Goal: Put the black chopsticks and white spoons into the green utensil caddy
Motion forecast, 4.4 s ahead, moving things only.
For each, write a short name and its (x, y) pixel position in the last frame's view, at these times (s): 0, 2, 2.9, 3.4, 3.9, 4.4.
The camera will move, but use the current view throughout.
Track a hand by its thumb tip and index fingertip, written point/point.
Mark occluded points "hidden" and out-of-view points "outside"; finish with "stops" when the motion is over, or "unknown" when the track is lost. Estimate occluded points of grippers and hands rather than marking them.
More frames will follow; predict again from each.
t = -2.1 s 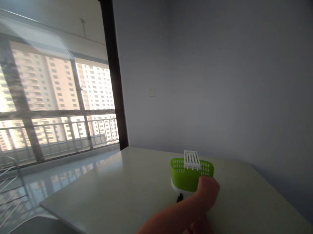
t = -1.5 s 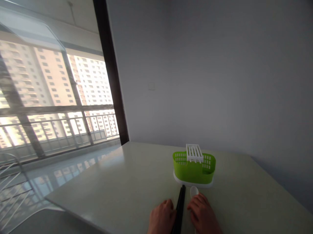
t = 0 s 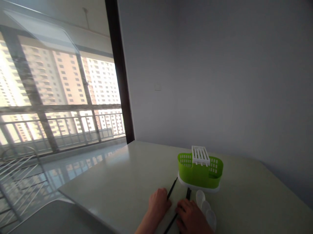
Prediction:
pair of black chopsticks: (169, 196) (188, 148) (191, 153) stops
pair of black chopsticks: (187, 197) (187, 197) (187, 197) (187, 197) (187, 197) (166, 212)
left hand: (165, 201)/(166, 199) (189, 145)/(188, 145) (186, 152)/(185, 148) (183, 203)/(182, 201) (185, 211)/(183, 206) (166, 202)/(166, 199)

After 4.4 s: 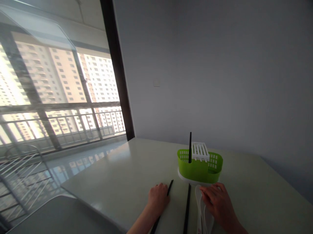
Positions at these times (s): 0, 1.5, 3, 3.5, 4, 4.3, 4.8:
pair of black chopsticks: (162, 208) (155, 183) (165, 181) (164, 187) (169, 189) (163, 155) (185, 146)
left hand: (166, 197)/(166, 194) (160, 174)/(160, 175) (169, 176)/(169, 175) (169, 183)/(172, 182) (171, 188)/(174, 186) (167, 154)/(169, 153) (188, 142)/(187, 142)
right hand: (204, 193)/(200, 190) (203, 194)/(199, 191) (169, 195)/(168, 194) (168, 202)/(168, 205) (170, 205)/(167, 205) (184, 189)/(180, 182) (213, 187)/(211, 180)

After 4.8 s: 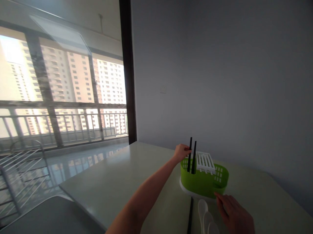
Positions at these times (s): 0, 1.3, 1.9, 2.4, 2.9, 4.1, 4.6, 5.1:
pair of black chopsticks: (190, 218) (190, 218) (157, 219) (180, 192) (190, 202) (189, 152) (190, 156) (190, 158)
left hand: (192, 151)/(191, 151) (186, 194)/(184, 193) (169, 204)/(172, 206) (180, 186)/(180, 188) (191, 197)/(190, 197) (189, 148)/(188, 148) (190, 152)/(189, 151) (190, 155)/(189, 153)
right hand: (217, 203)/(216, 195) (209, 205)/(205, 199) (204, 208)/(200, 203) (198, 213)/(193, 206) (188, 218)/(189, 219) (206, 206)/(204, 200) stops

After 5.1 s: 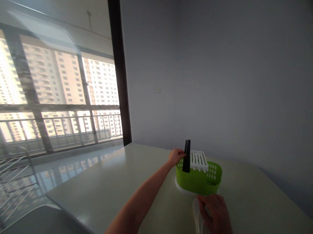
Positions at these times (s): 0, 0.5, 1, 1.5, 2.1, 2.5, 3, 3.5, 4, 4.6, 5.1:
white spoon: (196, 214) (196, 214) (196, 214) (188, 214) (175, 153) (182, 160) (181, 157) (180, 160) stops
white spoon: (201, 222) (201, 222) (201, 222) (201, 222) (201, 222) (201, 222) (201, 222) (201, 222) (191, 230) (182, 217) (173, 163)
left hand: (185, 154)/(184, 152) (179, 155)/(179, 152) (195, 201)/(194, 198) (183, 194)/(183, 194) (168, 142)/(167, 143) (179, 150)/(178, 151) (178, 154)/(177, 153) (189, 195)/(190, 193) (193, 210)/(194, 211) (179, 194)/(180, 196) (162, 154)/(161, 156)
right hand: (200, 204)/(198, 199) (207, 197)/(206, 193) (207, 197)/(205, 195) (193, 211)/(192, 214) (192, 212)/(190, 216) (193, 210)/(192, 214) (193, 209)/(191, 213) (204, 197)/(203, 196) (196, 206)/(194, 203) (196, 208)/(193, 204) (195, 209)/(191, 207)

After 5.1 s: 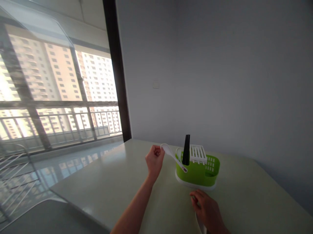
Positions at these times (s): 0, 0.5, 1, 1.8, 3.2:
white spoon: (174, 157) (180, 157) (179, 152) (180, 156) hidden
white spoon: (201, 225) (201, 225) (201, 225) (202, 224) (182, 156)
left hand: (162, 149)/(161, 151) (176, 149)/(175, 149) (177, 152)/(176, 152) (195, 214)/(196, 213) (178, 152)/(176, 154)
right hand: (194, 199)/(189, 197) (193, 200)/(189, 199) (192, 200)/(189, 203) (196, 193)/(194, 194) (197, 193)/(194, 191)

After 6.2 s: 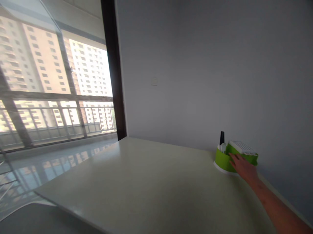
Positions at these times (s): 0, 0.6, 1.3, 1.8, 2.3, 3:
green utensil caddy: (235, 160) (235, 160) (235, 160) (235, 160) (234, 159) (229, 179)
right hand: (232, 160)/(231, 154) (201, 207)/(201, 211) (200, 207)/(199, 208) (228, 167)/(225, 163) (235, 159)/(230, 159) (224, 181)/(216, 175)

